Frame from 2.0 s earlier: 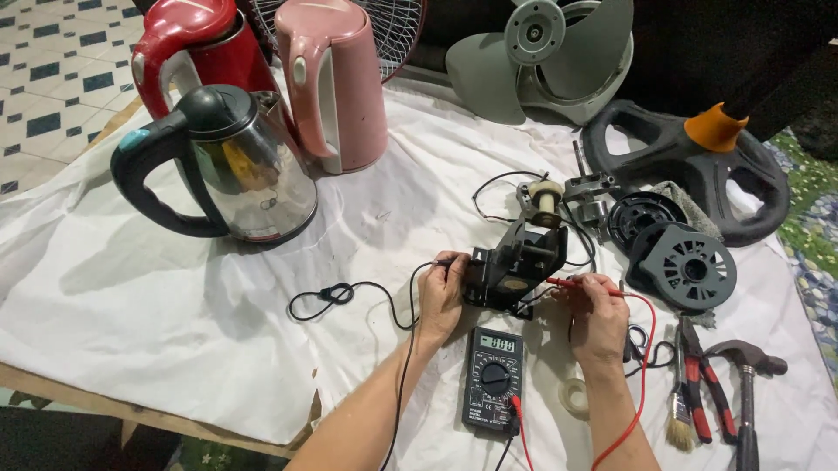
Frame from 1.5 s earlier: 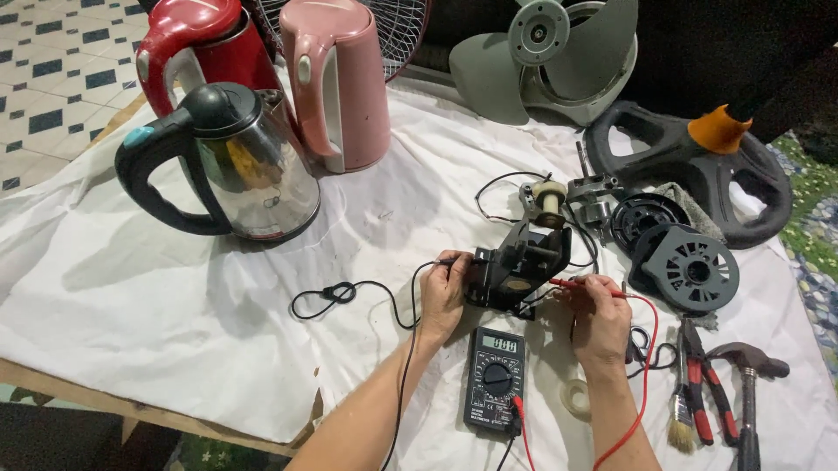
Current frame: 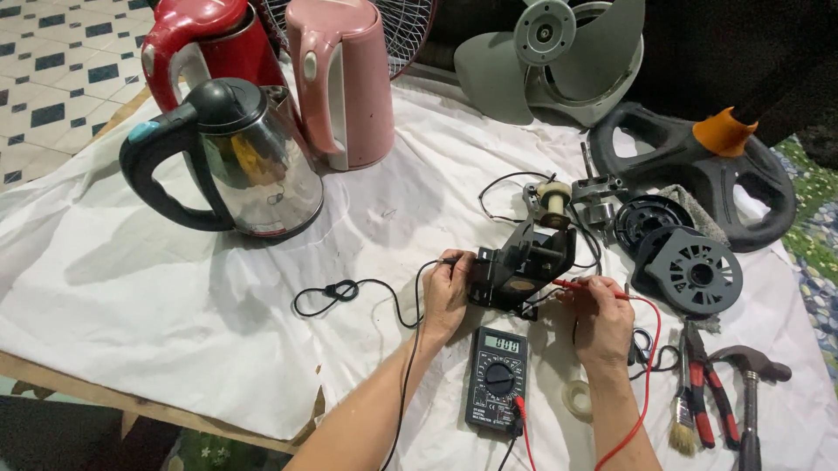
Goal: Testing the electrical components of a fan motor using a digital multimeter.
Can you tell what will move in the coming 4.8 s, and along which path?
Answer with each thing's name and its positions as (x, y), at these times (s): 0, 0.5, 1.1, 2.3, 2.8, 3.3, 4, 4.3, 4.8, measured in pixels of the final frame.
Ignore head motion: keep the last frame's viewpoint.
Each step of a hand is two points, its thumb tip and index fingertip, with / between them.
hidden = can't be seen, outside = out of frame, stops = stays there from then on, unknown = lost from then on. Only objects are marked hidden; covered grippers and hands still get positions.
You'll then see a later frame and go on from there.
black multimeter probe: (453, 260) (454, 261) (451, 264) (464, 271) (464, 271) (469, 273) stops
red multimeter probe: (581, 288) (583, 287) (589, 290) (583, 294) (574, 300) (569, 305) stops
left hand: (470, 252)/(476, 259) (472, 251)/(477, 258) (464, 256)/(476, 269) (475, 260)/(486, 278) (476, 262)/(484, 280) (484, 266)/(490, 286) (491, 271)/(494, 288) stops
right hand: (593, 279)/(586, 278) (593, 278)/(585, 277) (599, 281)/(588, 283) (588, 283)/(575, 288) (566, 287)/(555, 295) (554, 293)/(548, 294) (547, 293)/(545, 302) stops

